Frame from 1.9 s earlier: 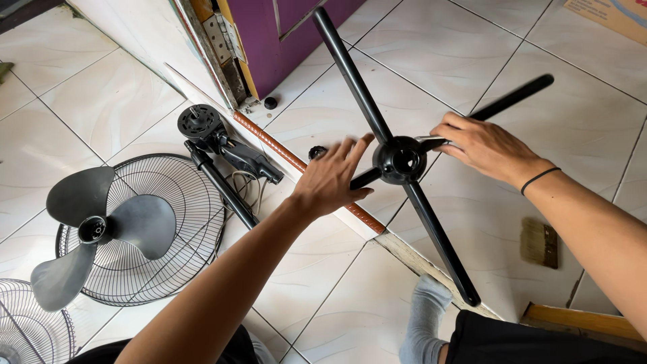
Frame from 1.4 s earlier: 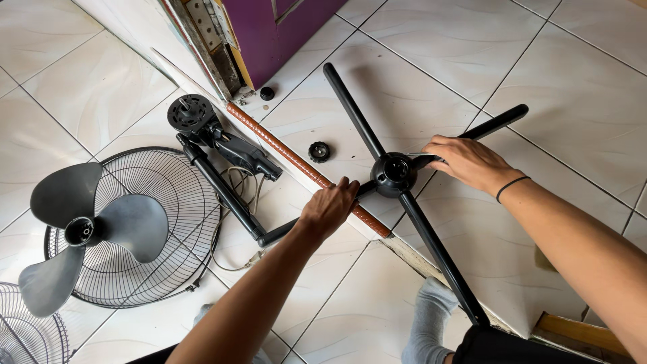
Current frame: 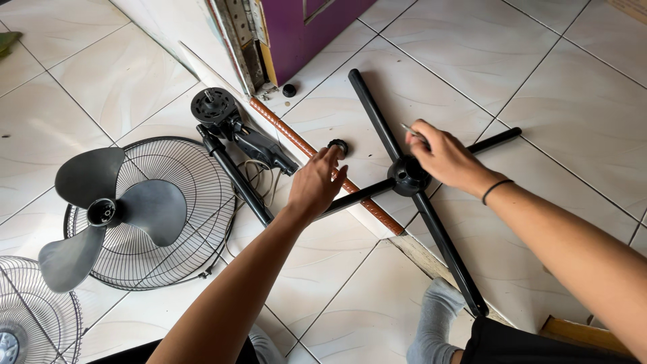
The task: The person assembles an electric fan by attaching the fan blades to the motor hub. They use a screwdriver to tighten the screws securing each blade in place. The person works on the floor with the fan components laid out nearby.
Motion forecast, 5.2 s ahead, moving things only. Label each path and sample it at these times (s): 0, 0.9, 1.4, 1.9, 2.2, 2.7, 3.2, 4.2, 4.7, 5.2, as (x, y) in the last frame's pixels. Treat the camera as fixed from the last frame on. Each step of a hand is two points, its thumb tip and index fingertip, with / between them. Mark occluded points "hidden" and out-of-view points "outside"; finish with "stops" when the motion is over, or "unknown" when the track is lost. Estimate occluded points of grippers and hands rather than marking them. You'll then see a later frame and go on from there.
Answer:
black-handled screwdriver: (419, 136) (337, 138) (348, 132) (365, 139) (373, 144) (406, 150) (427, 174) (416, 173) (451, 172) (457, 176)
small metal screw: hidden hidden (314, 150) (330, 146) (342, 143) (357, 146) (381, 154) (390, 162) (430, 169) (437, 174)
left hand: (345, 169)/(339, 157) (306, 157)/(306, 156) (315, 153)/(313, 150) (337, 151)/(323, 145) (348, 156)/(339, 147) (356, 146)/(358, 147) (377, 149)/(384, 156) (383, 156)/(390, 165) (397, 165)/(388, 163) (386, 208)/(397, 151)
right hand: (411, 140)/(410, 140) (331, 150)/(335, 148) (329, 142)/(338, 144) (336, 141)/(344, 148) (346, 142)/(354, 153) (397, 135)/(386, 118) (421, 180)/(394, 156) (422, 178)/(400, 159) (456, 173)/(433, 164) (467, 180)/(440, 172)

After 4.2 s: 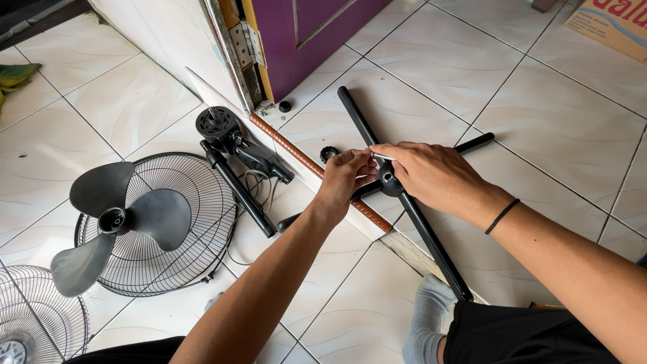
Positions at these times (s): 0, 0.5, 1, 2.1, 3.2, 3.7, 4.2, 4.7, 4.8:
black cross-shaped fan base: (392, 179) (392, 179) (389, 174) (397, 174) (366, 106) (355, 109) (350, 106) stops
black-handled screwdriver: (392, 160) (425, 162) (433, 168) (435, 166) (441, 144) (406, 146) (401, 139) (409, 140) (410, 140)
small metal screw: (371, 154) (407, 160) (416, 168) (415, 165) (401, 134) (381, 132) (374, 122) (379, 123) (380, 124)
left hand: (366, 150)/(373, 158) (380, 160)/(373, 160) (375, 204)/(382, 152) (387, 198)/(390, 148) (348, 143)/(345, 76) (339, 147)/(335, 82) (340, 142)/(328, 79) stops
right hand: (397, 163)/(379, 150) (429, 161)/(410, 156) (441, 171)/(419, 166) (438, 168)/(419, 164) (442, 145)/(406, 131) (408, 146)/(389, 133) (401, 145)/(382, 122) (409, 148)/(387, 126) (414, 147)/(385, 123)

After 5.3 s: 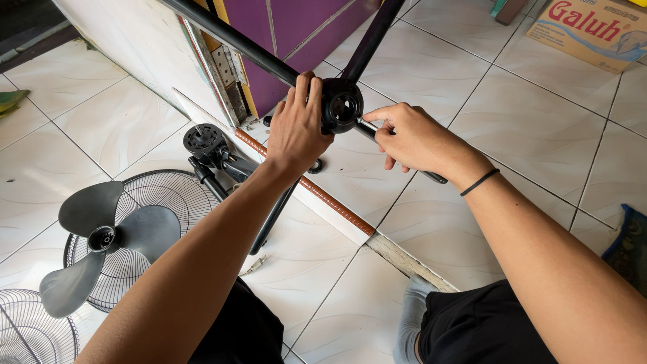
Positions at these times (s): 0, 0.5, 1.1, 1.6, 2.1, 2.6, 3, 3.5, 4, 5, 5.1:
black cross-shaped fan base: (340, 105) (342, 107) (344, 108) (342, 108) (345, 110) (344, 112) (340, 114) (327, 109) (327, 110) (323, 111) (322, 110)
black-handled screwdriver: (384, 130) (383, 132) (382, 132) (381, 132) (381, 132) (377, 133) (374, 122) (362, 122) (358, 125) (353, 131) (353, 130)
left hand: (327, 141)/(320, 82) (329, 139)/(322, 84) (326, 139)/(324, 83) (326, 140)/(323, 84) (327, 140)/(326, 87) (326, 142)/(325, 88) (326, 145)/(324, 91) (319, 138)/(312, 82) (324, 139)/(310, 82) (313, 139)/(305, 84) (313, 139)/(304, 84)
right hand: (392, 137)/(365, 117) (387, 136)/(368, 120) (384, 138)/(373, 122) (380, 136)/(373, 128) (380, 137)/(376, 129) (376, 153)/(377, 132) (372, 125)/(371, 116) (365, 133)/(362, 118) (358, 129)/(363, 107) (357, 125)/(378, 142) (355, 130)/(370, 128)

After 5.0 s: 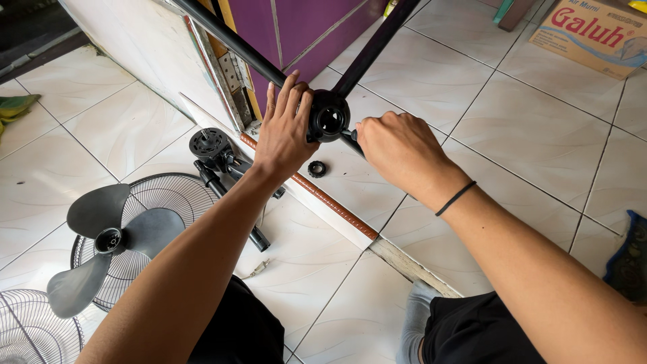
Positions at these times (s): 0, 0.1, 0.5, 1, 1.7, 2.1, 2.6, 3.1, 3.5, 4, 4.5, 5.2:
black cross-shaped fan base: (327, 115) (325, 115) (326, 110) (337, 108) (351, 131) (342, 160) (341, 167) (331, 142) (332, 140) (330, 138) (331, 134) (317, 126)
black-handled screwdriver: (356, 135) (356, 135) (376, 132) (394, 128) (404, 139) (390, 155) (385, 158) (400, 113) (390, 105) (391, 96) (382, 103) (369, 129)
small metal screw: hidden hidden hidden hidden hidden hidden hidden (375, 93) (371, 78) (384, 73) (371, 84) (339, 114)
left hand: (316, 144)/(309, 90) (316, 143)/(308, 89) (324, 138)/(307, 86) (338, 138)/(314, 90) (332, 174)/(333, 98) (315, 169)/(351, 120) (318, 188)/(340, 141) (321, 174)/(320, 113) (321, 172)/(320, 112) (319, 172)/(317, 110) (317, 165)/(315, 104) (303, 159)/(301, 98)
right hand: (359, 130)/(381, 147) (358, 135)/(372, 133) (378, 140)/(386, 131) (377, 141)/(383, 124) (398, 145)/(395, 127) (396, 156)/(380, 135) (385, 160)/(357, 144) (386, 113)/(390, 108) (382, 100)/(379, 105) (385, 90)/(375, 70) (370, 95)/(363, 86) (366, 136)/(347, 117)

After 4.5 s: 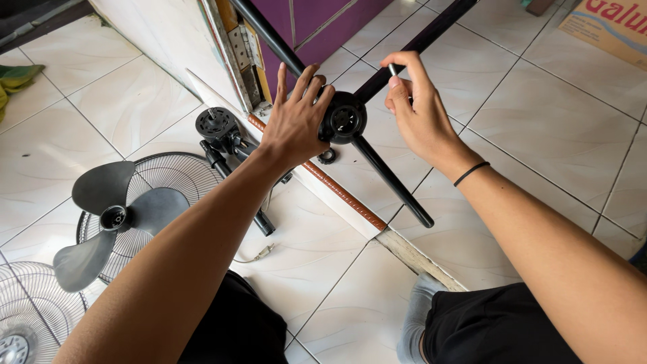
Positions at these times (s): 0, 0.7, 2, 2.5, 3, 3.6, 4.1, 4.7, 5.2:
black cross-shaped fan base: (343, 118) (328, 110) (331, 114) (331, 117) (330, 116) (329, 110) stops
black-handled screwdriver: (400, 87) (385, 115) (370, 108) (370, 114) (371, 115) (367, 109) (363, 106) (361, 107) (366, 106)
small metal screw: (390, 66) (354, 97) hidden hidden hidden hidden hidden hidden hidden
left hand: (326, 151)/(328, 86) (313, 144)/(313, 79) (315, 147)/(316, 83) (311, 146)/(318, 89) (311, 146)/(319, 87) (316, 144)/(313, 81) (312, 139)/(307, 79) stops
right hand: (388, 77)/(381, 67) (381, 121)/(361, 101) (370, 113)/(369, 102) (366, 122)/(377, 106) (368, 122)/(381, 119) (367, 108)/(384, 119) (365, 113)/(378, 117) (361, 117)/(371, 108) (362, 112)/(370, 94)

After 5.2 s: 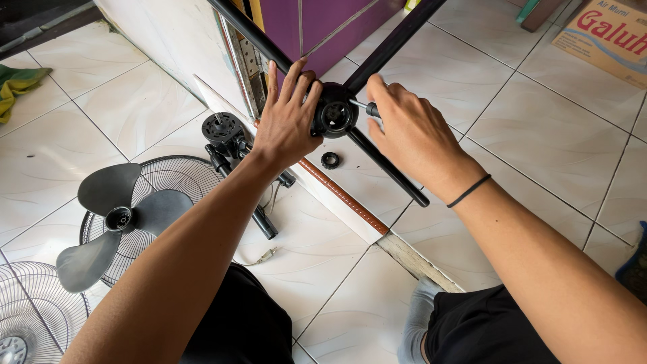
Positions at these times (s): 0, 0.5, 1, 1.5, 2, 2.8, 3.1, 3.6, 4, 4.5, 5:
left hand: (319, 141)/(317, 82) (316, 141)/(314, 83) (311, 132)/(312, 76) (316, 131)/(318, 74) (315, 130)/(321, 89) (320, 133)/(320, 73) (322, 133)/(326, 63) (320, 139)/(327, 74) stops
right hand: (368, 115)/(375, 98) (372, 115)/(391, 120) (369, 112)/(375, 102) (375, 104)/(390, 106) (373, 112)/(386, 107) (372, 110)/(381, 105) (372, 110)/(380, 105) (374, 109)/(386, 106) (377, 102)/(391, 109) (373, 106)/(386, 111) (373, 106)/(378, 103)

